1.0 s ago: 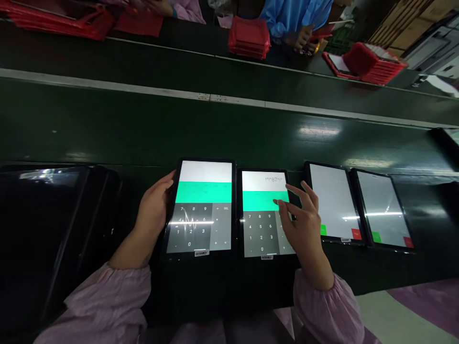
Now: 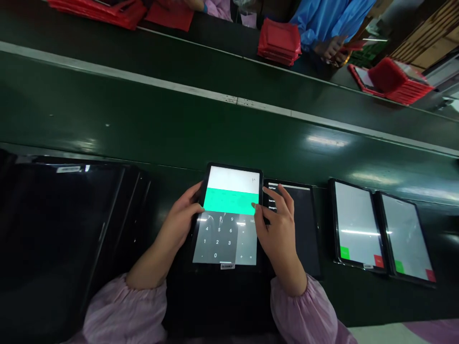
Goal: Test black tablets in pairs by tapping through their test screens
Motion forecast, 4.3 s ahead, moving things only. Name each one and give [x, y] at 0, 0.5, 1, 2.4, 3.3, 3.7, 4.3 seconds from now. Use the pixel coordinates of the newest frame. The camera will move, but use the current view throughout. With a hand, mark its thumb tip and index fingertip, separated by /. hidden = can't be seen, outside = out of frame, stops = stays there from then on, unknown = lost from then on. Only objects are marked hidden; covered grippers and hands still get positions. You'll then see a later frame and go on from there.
left hand: [208, 203]/[209, 182] [212, 210]/[208, 180] [209, 206]/[207, 181] [211, 180]/[208, 169] [207, 184]/[209, 169] [212, 181]/[209, 168] [213, 175]/[211, 163]
right hand: [255, 205]/[244, 211] [254, 206]/[244, 213] [254, 205]/[244, 208] [307, 213]/[292, 206] [300, 213]/[285, 213] [296, 209]/[287, 197] [317, 211]/[299, 202]

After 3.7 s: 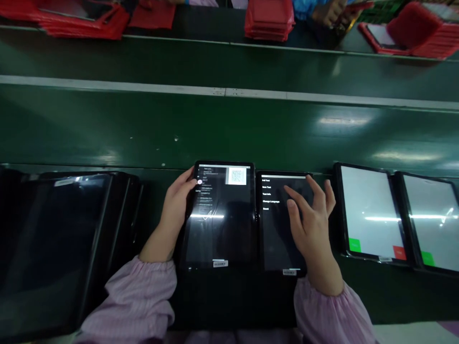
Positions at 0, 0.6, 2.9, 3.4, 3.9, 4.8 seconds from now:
black tablet: [221, 215] [221, 216] [209, 225] stops
black tablet: [54, 248] [54, 248] [54, 248] [54, 248] [54, 248] outside
right hand: [289, 201]/[282, 189] [313, 201]/[295, 193] [313, 227]/[317, 207] [154, 341]/[143, 297] [89, 339]/[100, 275] [55, 301]/[98, 272]

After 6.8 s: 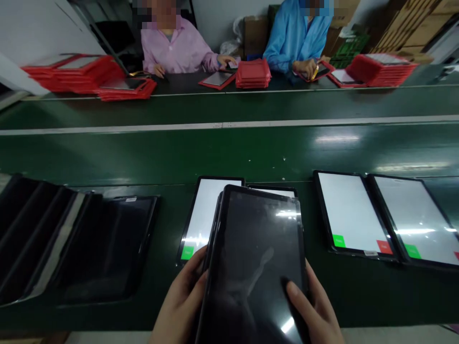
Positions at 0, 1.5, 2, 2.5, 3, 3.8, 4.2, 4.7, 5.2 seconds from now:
black tablet: [255, 268] [284, 237] [282, 235] [282, 236] [282, 231] [281, 227] stops
black tablet: [214, 248] [216, 233] [223, 231] [216, 229] stops
left hand: [211, 255]/[212, 246] [247, 187]/[244, 174] [246, 184]/[246, 182] [185, 207]/[185, 197] [195, 223]/[191, 203] [182, 221]/[182, 212] [183, 241]/[182, 225] [198, 254]/[183, 224] [206, 256]/[173, 225]
right hand: [288, 270]/[284, 251] [294, 203]/[299, 191] [297, 202]/[302, 194] [310, 225]/[306, 217] [306, 239]/[308, 220] [313, 218]/[330, 198] [303, 248]/[308, 228] [305, 241]/[310, 222] [307, 244]/[311, 226]

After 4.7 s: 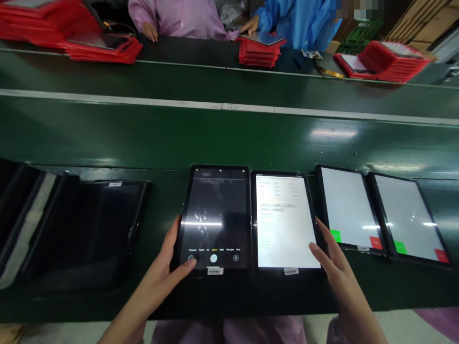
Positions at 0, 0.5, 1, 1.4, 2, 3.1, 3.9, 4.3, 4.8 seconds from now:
left hand: [195, 246]/[178, 213] [203, 247]/[166, 214] [209, 240]/[168, 206] [204, 245]/[169, 207] [196, 222]/[166, 201] [211, 218]/[174, 191] [203, 222]/[174, 195] [198, 225]/[172, 198] [194, 231]/[172, 203]
right hand: [307, 236]/[310, 216] [309, 240]/[310, 220] [306, 254]/[321, 220] [294, 261]/[318, 219] [297, 239]/[320, 211] [305, 243]/[322, 215] [298, 246]/[293, 227] [318, 249]/[301, 247] [319, 250]/[300, 249]

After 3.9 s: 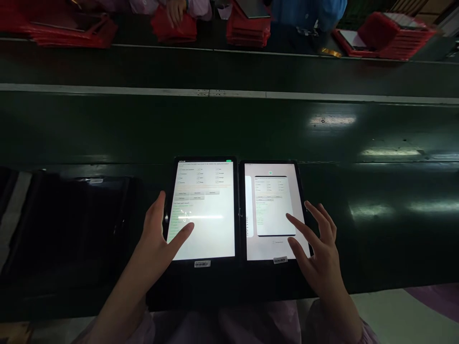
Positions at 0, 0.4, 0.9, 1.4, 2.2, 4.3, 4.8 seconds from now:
left hand: [189, 215]/[158, 188] [184, 218]/[157, 192] [179, 224]/[157, 197] [179, 245]/[156, 209] [170, 241]/[162, 210] unknown
right hand: [288, 235]/[283, 216] [308, 237]/[290, 236] [308, 238]/[289, 237] [281, 253]/[266, 252] [265, 251]/[253, 253] [264, 220]/[252, 214] [295, 203]/[281, 199]

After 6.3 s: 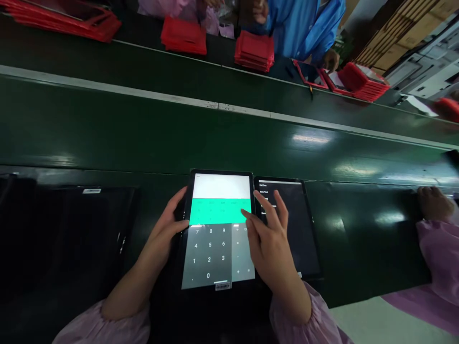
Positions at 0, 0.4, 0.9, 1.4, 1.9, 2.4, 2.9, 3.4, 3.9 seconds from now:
left hand: [192, 211]/[188, 186] [189, 217]/[188, 188] [196, 221]/[189, 187] [190, 217]/[189, 188] [192, 198]/[191, 183] [201, 189]/[192, 174] [190, 189]/[190, 177] [190, 193]/[191, 177] [202, 198]/[192, 176]
right hand: [248, 220]/[236, 210] [251, 221]/[237, 212] [248, 221]/[236, 210] [246, 219]/[233, 209] [290, 212]/[277, 200] [320, 231]/[303, 217] [308, 238]/[289, 232] [279, 242]/[265, 235] [308, 229]/[294, 220]

